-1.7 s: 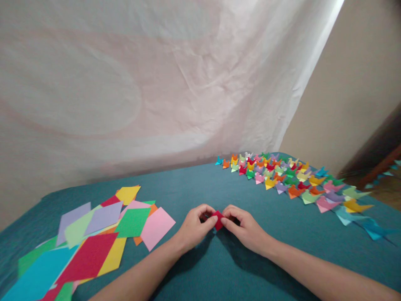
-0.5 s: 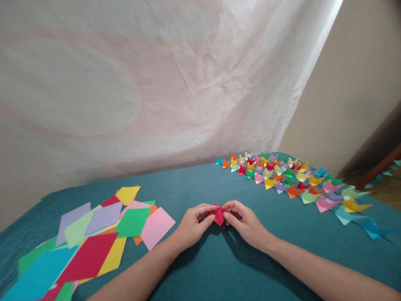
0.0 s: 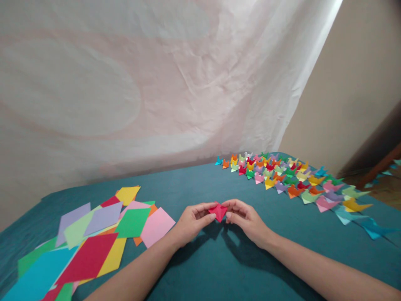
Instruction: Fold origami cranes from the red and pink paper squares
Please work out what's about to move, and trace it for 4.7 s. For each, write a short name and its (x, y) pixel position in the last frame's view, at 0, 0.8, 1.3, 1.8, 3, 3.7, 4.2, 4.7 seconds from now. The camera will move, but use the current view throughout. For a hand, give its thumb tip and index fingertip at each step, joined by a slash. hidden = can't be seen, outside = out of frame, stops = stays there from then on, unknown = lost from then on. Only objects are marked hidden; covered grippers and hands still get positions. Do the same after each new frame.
small folded red origami paper: (219, 212) (219, 214) (219, 215) (218, 217) (219, 222) (223, 225) (222, 226) (220, 225)
left hand: (218, 217)/(220, 205) (219, 220)/(222, 208) (221, 225)/(220, 206) (222, 227)/(221, 207) (220, 223)/(224, 214) (219, 224)/(223, 221) (223, 224)/(224, 218) (220, 224)/(223, 216)
right hand: (226, 214)/(223, 209) (225, 214)/(223, 211) (225, 215)/(224, 215) (227, 215)/(224, 216) (227, 219)/(223, 220) (234, 224)/(226, 220) (228, 221)/(225, 219) (225, 221)/(222, 220)

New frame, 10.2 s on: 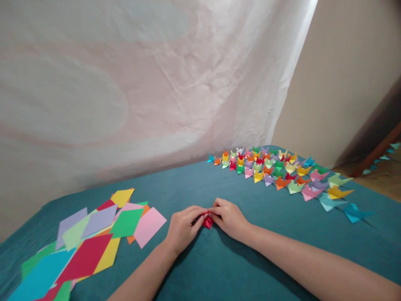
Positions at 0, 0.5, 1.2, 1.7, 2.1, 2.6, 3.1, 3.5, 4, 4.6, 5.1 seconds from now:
left hand: (205, 217)/(209, 214) (206, 217)/(211, 213) (209, 221)/(210, 213) stops
right hand: (210, 215)/(206, 215) (210, 214)/(205, 214) (210, 214)/(205, 214) (210, 215)/(207, 216) (216, 217)/(212, 219) (214, 221)/(211, 220) stops

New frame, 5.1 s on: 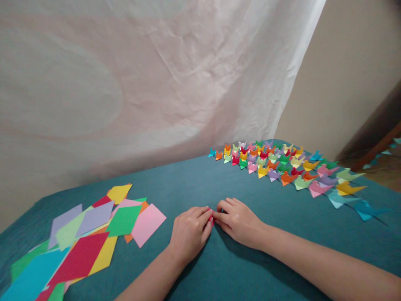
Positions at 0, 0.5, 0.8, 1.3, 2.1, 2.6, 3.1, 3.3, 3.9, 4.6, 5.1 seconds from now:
left hand: (212, 220)/(214, 213) (212, 222)/(216, 213) (213, 220)/(216, 213) (212, 222)/(216, 213) (204, 224)/(216, 216) (203, 223)/(215, 217) (205, 222)/(215, 217) (204, 223)/(215, 217) (203, 223)/(215, 217) (207, 229)/(214, 220) (200, 237)/(214, 231)
right hand: (218, 220)/(213, 217) (218, 221)/(215, 219) (219, 219)/(215, 218) (219, 216)/(215, 215) (222, 217)/(214, 217) (221, 219)/(215, 219) (221, 222)/(215, 222) (221, 225)/(219, 227) (223, 233)/(215, 235) (221, 221)/(213, 219) (221, 223)/(214, 221)

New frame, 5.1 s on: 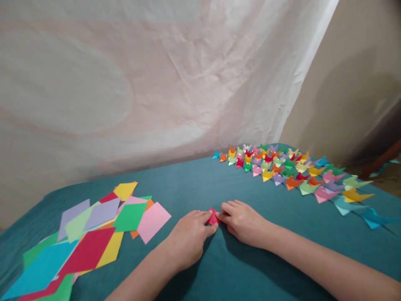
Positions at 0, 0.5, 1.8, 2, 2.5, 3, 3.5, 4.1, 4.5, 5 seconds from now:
left hand: (206, 235)/(220, 231) (202, 236)/(220, 232) (198, 217)/(211, 209) (198, 217)/(211, 209) (201, 218)/(212, 212) (202, 220)/(213, 212) (204, 220)/(212, 212) (202, 215)/(212, 211) (205, 215)/(211, 210) (208, 214)/(212, 210)
right hand: (226, 223)/(219, 221) (229, 229)/(224, 228) (227, 224)/(216, 224) (224, 222)/(212, 216) (218, 224)/(206, 220) (215, 221)/(204, 218) (216, 218)/(205, 217) (211, 215)/(206, 218) stops

